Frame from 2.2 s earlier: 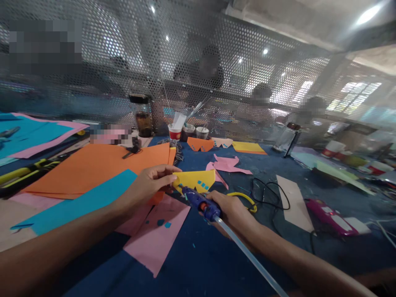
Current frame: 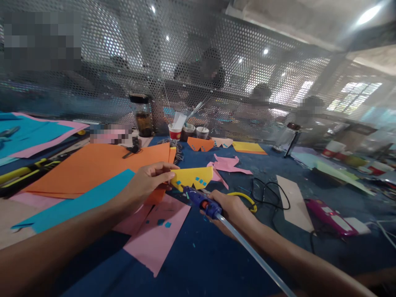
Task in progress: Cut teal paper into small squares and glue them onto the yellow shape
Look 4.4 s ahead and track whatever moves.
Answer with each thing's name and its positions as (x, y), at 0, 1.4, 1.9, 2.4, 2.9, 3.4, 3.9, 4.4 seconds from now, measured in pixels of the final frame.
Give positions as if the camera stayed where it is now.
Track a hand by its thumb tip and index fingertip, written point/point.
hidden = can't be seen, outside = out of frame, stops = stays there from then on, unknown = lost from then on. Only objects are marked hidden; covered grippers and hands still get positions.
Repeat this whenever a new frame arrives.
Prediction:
blue hot glue gun: (204, 203) (204, 203) (204, 203) (204, 203) (205, 202) (205, 209) (197, 227) (195, 230)
right hand: (208, 214)/(209, 208) (207, 213)/(211, 208) (207, 213)/(211, 209) (208, 213)/(212, 208) (207, 214)/(212, 208) (205, 220)/(206, 214) (201, 245)/(202, 233) (202, 246)/(203, 236)

